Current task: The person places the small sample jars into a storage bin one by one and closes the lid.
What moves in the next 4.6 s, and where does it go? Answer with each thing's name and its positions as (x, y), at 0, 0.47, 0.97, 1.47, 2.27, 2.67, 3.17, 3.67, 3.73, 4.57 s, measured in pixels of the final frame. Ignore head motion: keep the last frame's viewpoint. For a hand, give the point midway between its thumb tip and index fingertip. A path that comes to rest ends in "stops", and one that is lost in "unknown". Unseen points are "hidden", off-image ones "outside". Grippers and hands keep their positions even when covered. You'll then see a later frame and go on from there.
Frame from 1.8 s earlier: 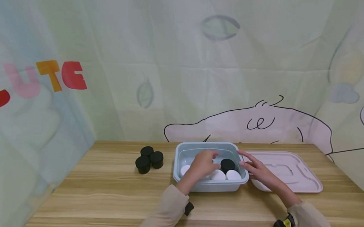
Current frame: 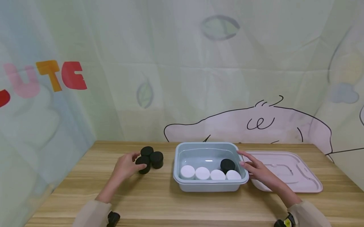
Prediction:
small black jar: (143, 165) (143, 165) (141, 155) (159, 150) (197, 151) (210, 155) (213, 160) (214, 164) stops
left hand: (137, 158) (137, 160) (138, 152) (154, 147) (192, 147) (204, 151) (207, 158) (207, 162) (207, 162) (198, 155)

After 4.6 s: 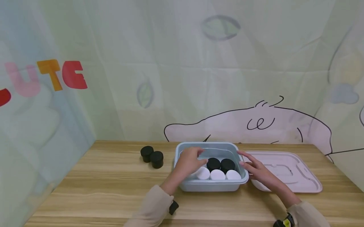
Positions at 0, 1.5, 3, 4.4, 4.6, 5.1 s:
small black jar: (157, 160) (157, 159) (163, 149) (198, 154) (199, 156) (200, 159)
left hand: (198, 155) (150, 156) (157, 145) (193, 152) (193, 153) (192, 159)

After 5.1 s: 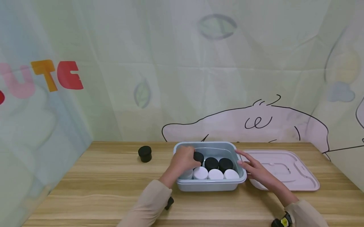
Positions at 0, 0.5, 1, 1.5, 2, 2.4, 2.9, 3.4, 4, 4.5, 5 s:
small black jar: (145, 154) (145, 154) (145, 154) (145, 154) (145, 154) (146, 154) (146, 154) (147, 153) (160, 144) (178, 145) (189, 151)
left hand: (190, 159) (192, 161) (190, 156) (172, 145) (148, 143) (142, 146) (140, 149) (142, 148) (155, 140) (173, 140) (184, 147)

